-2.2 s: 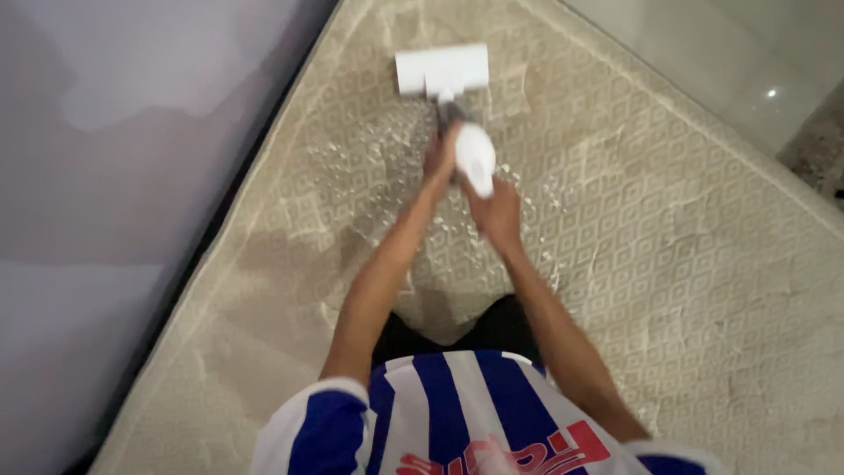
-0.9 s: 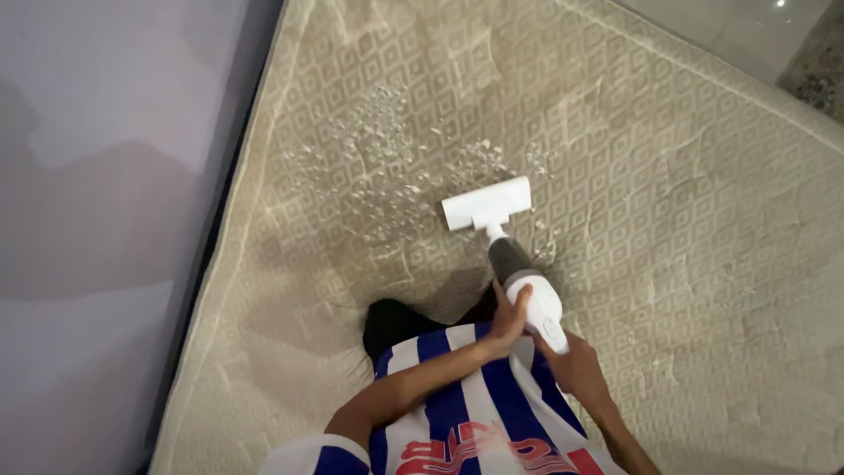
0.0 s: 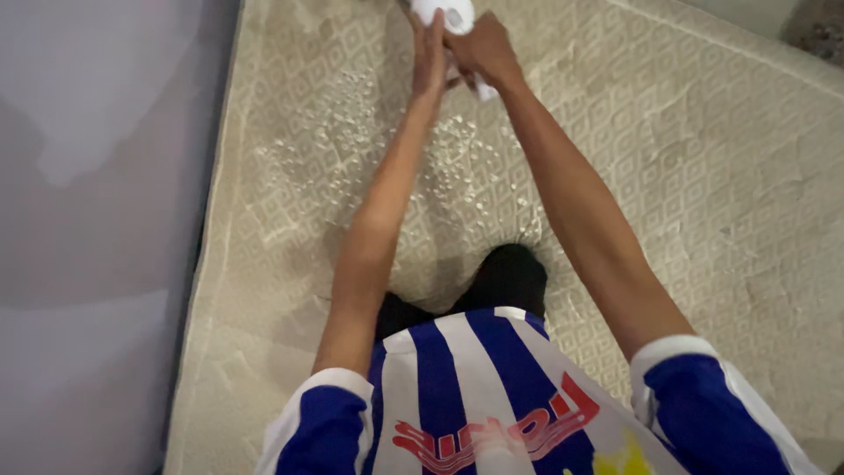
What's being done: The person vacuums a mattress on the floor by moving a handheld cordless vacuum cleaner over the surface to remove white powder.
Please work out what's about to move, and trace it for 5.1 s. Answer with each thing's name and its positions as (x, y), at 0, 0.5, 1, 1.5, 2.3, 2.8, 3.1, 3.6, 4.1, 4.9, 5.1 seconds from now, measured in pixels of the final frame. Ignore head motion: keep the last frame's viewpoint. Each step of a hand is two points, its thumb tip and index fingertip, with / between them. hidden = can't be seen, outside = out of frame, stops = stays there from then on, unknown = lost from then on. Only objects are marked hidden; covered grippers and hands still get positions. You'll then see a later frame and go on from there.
white handheld cordless vacuum cleaner: (442, 8) (457, 77) (505, 245) (520, 303) (541, 242) (588, 114) (596, 98) (562, 212) (522, 331) (573, 272) (618, 219)
left hand: (436, 22)/(428, 19) (459, 104)/(442, 87) (520, 261)/(490, 236) (533, 317)/(508, 285) (531, 255)/(518, 227) (580, 104)/(567, 94) (581, 91)/(561, 76) (560, 223)/(534, 197) (532, 346)/(505, 308) (576, 279)/(554, 243) (616, 218)/(594, 187)
right hand: (439, 29)/(467, 55) (471, 135)/(488, 165) (518, 309)/(538, 339) (522, 366)/(526, 380) (527, 309)/(530, 313) (563, 153)/(552, 173) (564, 164)/(570, 156) (540, 289)/(547, 280) (499, 409)/(505, 402) (539, 339)/(551, 334) (592, 289)/(600, 279)

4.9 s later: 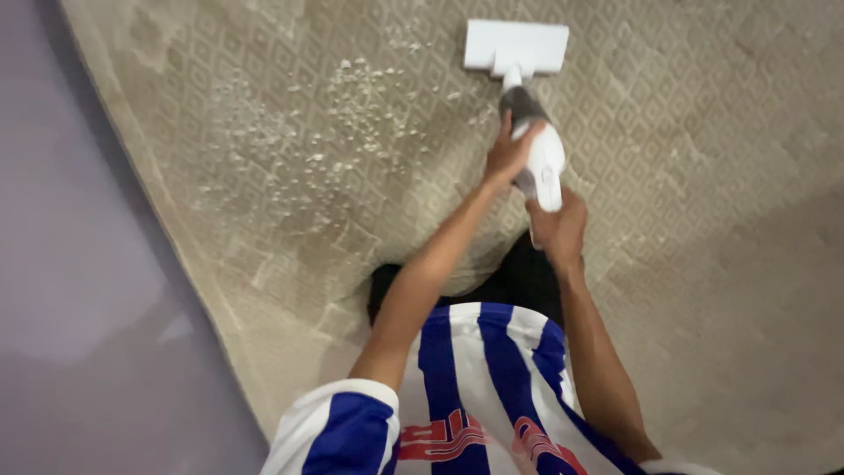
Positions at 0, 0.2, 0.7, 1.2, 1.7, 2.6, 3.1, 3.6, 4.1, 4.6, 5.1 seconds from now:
white handheld cordless vacuum cleaner: (529, 119) (538, 36) outside (621, 164) (635, 137) outside (705, 181) (741, 101) outside (783, 6) (769, 186)
left hand: (539, 126)/(504, 110) (541, 41)/(508, 29) outside (627, 174)/(580, 162) (638, 152)/(592, 136) outside (744, 228)/(743, 195) (761, 154)/(762, 119) outside (783, 50)/(781, 16) (799, 233)/(783, 204)
right hand: (530, 201)/(540, 190) (547, 116)/(552, 103) (572, 77)/(572, 66) (635, 250)/(641, 231) (645, 221)/(652, 205) (664, 57)/(674, 44) (704, 273)/(710, 263) (742, 189)/(745, 192) (745, 19)/(746, 23) (767, 82)/(756, 101) (782, 254)/(769, 269)

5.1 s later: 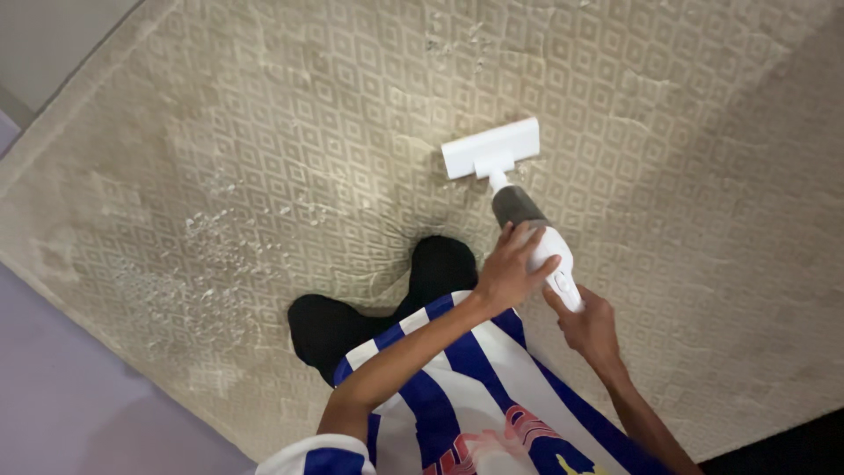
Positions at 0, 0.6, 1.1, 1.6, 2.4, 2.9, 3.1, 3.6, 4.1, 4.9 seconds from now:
white handheld cordless vacuum cleaner: (526, 220) (515, 172) (527, 46) outside (497, 158) (495, 137) (489, 91) outside outside (643, 146)
left hand: (556, 265)/(545, 233) (546, 214)/(531, 178) (509, 86)/(512, 44) (490, 15)/outside (507, 234)/(530, 190) (490, 202)/(526, 180) (488, 147)/(526, 127) (492, 60)/(531, 28) outside (608, 211)/(674, 177)
right hand: (546, 289)/(554, 298) (532, 242)/(545, 249) (514, 62)/(527, 87) outside/(501, 33) (509, 221)/(516, 253) (496, 211)/(515, 218) (499, 159)/(515, 177) (508, 62)/(523, 81) outside (651, 204)/(643, 231)

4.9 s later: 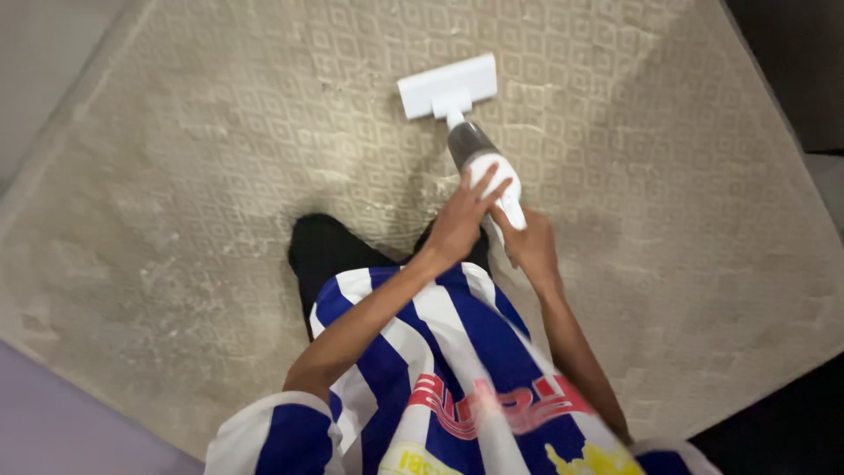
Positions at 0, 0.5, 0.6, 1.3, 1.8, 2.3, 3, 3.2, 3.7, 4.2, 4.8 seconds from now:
white handheld cordless vacuum cleaner: (479, 154) (484, 140) (483, 128) (471, 48) outside (494, 121) outside outside outside (517, 180) (620, 6)
left hand: (468, 215)/(508, 178) (476, 197)/(515, 157) (475, 185)/(513, 147) (449, 113)/(496, 74) (434, 5)/outside (492, 133)/(465, 134) (507, 26)/(509, 35) outside (507, 28)/(523, 57) (493, 217)/(485, 232) (592, 37)/(591, 64)
right hand: (492, 205)/(498, 230) (508, 194)/(516, 201) (504, 183)/(511, 188) (483, 107)/(487, 109) (447, 5)/(458, 26) (503, 189)/(517, 187) (516, 29)/(529, 41) outside (514, 33)/(532, 44) (501, 221)/(514, 230) (585, 49)/(590, 67)

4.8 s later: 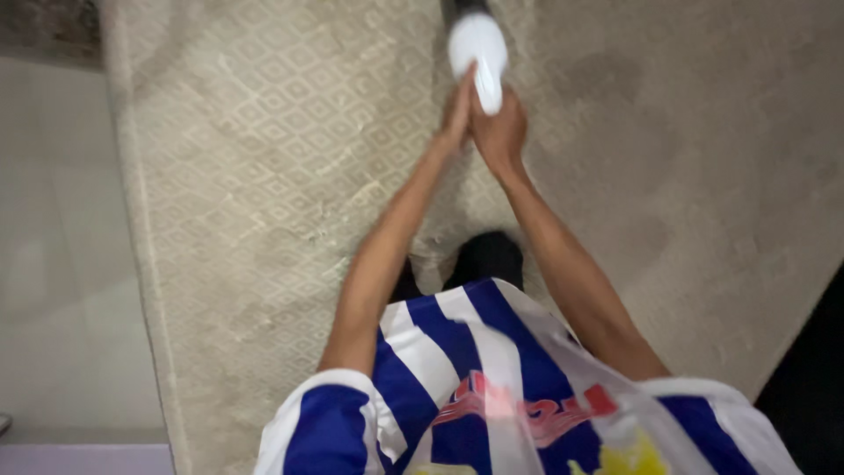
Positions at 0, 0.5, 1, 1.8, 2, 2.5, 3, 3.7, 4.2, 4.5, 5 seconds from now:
white handheld cordless vacuum cleaner: (473, 24) (474, 47) (506, 227) (577, 106) (612, 43) (635, 77) (613, 224) (651, 75) (681, 8) (645, 114) (607, 228)
left hand: (470, 65)/(487, 69) (467, 72)/(486, 84) (509, 267)/(501, 271) (567, 151)/(570, 170) (598, 65)/(603, 82) (620, 116)/(616, 126) (627, 256)/(588, 270) (650, 116)/(591, 133) (685, 35)/(621, 19) (642, 145)/(602, 124) (626, 254)/(565, 230)
right hand: (473, 89)/(488, 91) (466, 97)/(480, 104) (508, 288)/(517, 297) (578, 171)/(582, 175) (604, 90)/(611, 98) (639, 141)/(635, 146) (639, 287)/(645, 285) (658, 140)/(657, 148) (677, 63)/(670, 83) (645, 167)/(641, 181) (614, 283)/(613, 299)

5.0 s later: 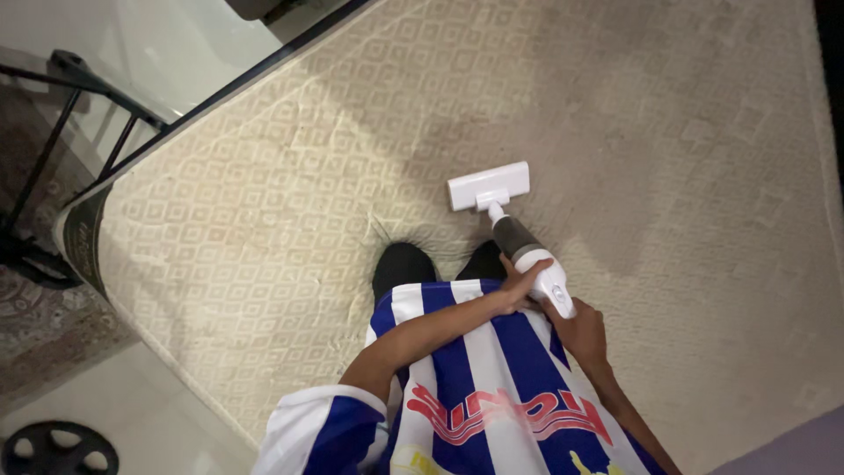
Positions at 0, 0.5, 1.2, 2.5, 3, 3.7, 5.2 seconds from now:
white handheld cordless vacuum cleaner: (522, 247) (512, 189) outside (608, 160) (608, 4) (651, 128) (679, 35)
left hand: (548, 262)/(502, 255) (529, 206)/(495, 201) (514, 8)/(490, 11) (613, 173)/(570, 174) (586, 4)/(567, 11) (642, 148)/(601, 138) (681, 72)/(654, 42)
right hand: (544, 302)/(560, 306) (524, 241)/(537, 239) (518, 53)/(529, 56) (641, 214)/(653, 199) (628, 57)/(643, 37) (691, 186)/(689, 176) (682, 102)/(688, 97)

